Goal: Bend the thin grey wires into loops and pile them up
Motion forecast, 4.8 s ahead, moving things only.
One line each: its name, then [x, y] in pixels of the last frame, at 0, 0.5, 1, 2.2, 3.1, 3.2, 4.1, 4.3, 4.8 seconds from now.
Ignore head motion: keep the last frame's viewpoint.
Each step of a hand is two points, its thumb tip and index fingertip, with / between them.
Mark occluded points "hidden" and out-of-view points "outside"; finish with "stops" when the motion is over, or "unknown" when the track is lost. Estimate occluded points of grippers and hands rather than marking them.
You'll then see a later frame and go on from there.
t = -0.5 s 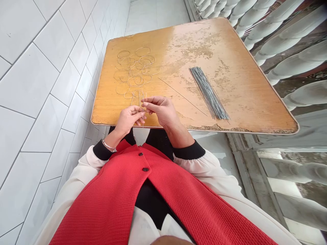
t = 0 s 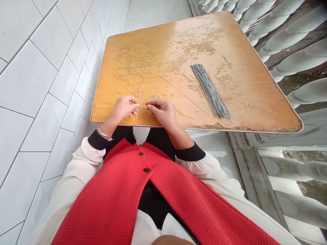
thin grey wire with looped end: [140, 103] [139, 101] [140, 104] [130, 104] [130, 104] [130, 104] [131, 95] [130, 93] [129, 86]
pile of grey wire loops: [134, 67] [134, 67] [134, 67] [134, 67] [134, 67] [134, 67] [134, 60] [134, 58] [134, 55]
left hand: [139, 106]/[138, 106] [141, 103]/[141, 104] [141, 103]/[140, 100] [125, 103]/[125, 103] [121, 102]/[124, 100] [127, 106]/[127, 100] [137, 95]/[135, 83] [137, 89]/[136, 78] [138, 80]/[134, 69]
right hand: [147, 106]/[145, 106] [148, 107]/[144, 107] [147, 107]/[144, 107] [138, 112]/[133, 112] [166, 100]/[161, 101] [173, 99]/[168, 96] [136, 101]/[134, 86] [137, 94]/[135, 81] [138, 85]/[136, 77]

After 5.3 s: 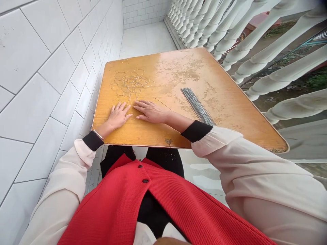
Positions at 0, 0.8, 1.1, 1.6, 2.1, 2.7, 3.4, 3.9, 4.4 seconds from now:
single thin grey wire: [168, 107] [172, 109] [172, 109] [148, 126] [143, 109] [142, 110] [146, 104] stops
left hand: [131, 115]/[129, 105] [131, 128]/[133, 124] [130, 127]/[132, 122] [133, 116]/[136, 115] [126, 102]/[130, 96] [129, 103]/[131, 102] [133, 97]/[131, 100] [137, 93]/[134, 100] [135, 89]/[134, 101]
right hand: [135, 117]/[133, 106] [172, 114]/[182, 118] [184, 115]/[181, 119] [159, 129]/[160, 131] [146, 116]/[145, 120] [143, 117]/[143, 120] [143, 105]/[142, 108] [143, 103]/[141, 105] [142, 102]/[140, 107]

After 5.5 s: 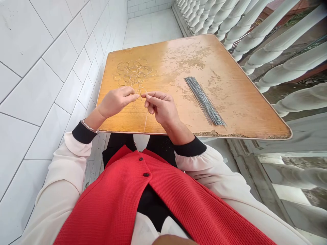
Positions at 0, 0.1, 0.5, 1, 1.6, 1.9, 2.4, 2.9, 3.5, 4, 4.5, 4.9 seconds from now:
single thin grey wire: [147, 95] [147, 94] [147, 99] [146, 98] [147, 100] [148, 99] [149, 101] [149, 102] stops
left hand: [133, 98]/[137, 97] [134, 99]/[137, 98] [139, 104]/[134, 104] [144, 98]/[135, 105] [138, 100]/[139, 99] [139, 101]/[139, 102] [142, 101]/[144, 104] [145, 105]/[148, 105] [144, 105]/[148, 106] [144, 106]/[150, 102] [144, 111]/[148, 92] [144, 108]/[141, 106]
right hand: [143, 95]/[141, 98] [143, 94]/[141, 98] [145, 93]/[143, 97] [143, 95]/[142, 98] [145, 95]/[144, 98] [143, 96]/[144, 100] [145, 95]/[146, 100] [147, 92]/[147, 98] [146, 97]/[145, 99] [144, 99]/[145, 101] stops

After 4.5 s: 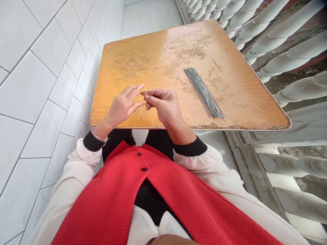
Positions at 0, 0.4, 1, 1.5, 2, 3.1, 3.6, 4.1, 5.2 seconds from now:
left hand: [142, 106]/[146, 85] [141, 102]/[138, 100] [139, 100]/[140, 98] [140, 99]/[140, 99] [143, 99]/[142, 101] [140, 104]/[139, 105] [142, 107]/[139, 109] [141, 107]/[143, 88] [138, 89]/[139, 104]
right hand: [141, 96]/[141, 96] [141, 95]/[141, 96] [140, 91]/[140, 94] [139, 93]/[142, 98] [141, 92]/[146, 101] [139, 97]/[145, 103] [139, 101]/[146, 107] [141, 96]/[144, 103] [141, 96]/[145, 103]

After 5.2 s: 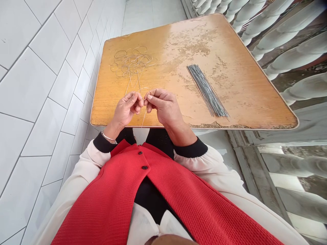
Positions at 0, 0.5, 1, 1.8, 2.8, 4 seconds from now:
left hand: [138, 87]/[139, 102] [133, 83]/[137, 103] [136, 84]/[136, 104] [141, 87]/[136, 100] [140, 101]/[144, 103] [140, 89]/[140, 98]

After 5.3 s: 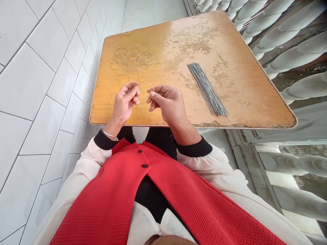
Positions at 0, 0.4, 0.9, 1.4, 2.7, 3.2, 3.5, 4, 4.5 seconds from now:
single thin grey wire: [153, 96] [150, 97] [148, 100] [148, 100] [144, 99] [147, 98] [148, 101] stops
left hand: [136, 82]/[139, 83] [140, 86]/[141, 86] [135, 89]/[135, 88] [142, 92]/[139, 96] [137, 90]/[135, 94] [143, 92]/[139, 96] [146, 97]/[141, 98] [142, 93]/[140, 97] [139, 89]/[139, 94]
right hand: [145, 88]/[148, 95] [142, 90]/[142, 94] [139, 96]/[141, 94] [141, 96]/[139, 96] [141, 94]/[142, 99] [144, 93]/[145, 100] [144, 95]/[144, 97] stops

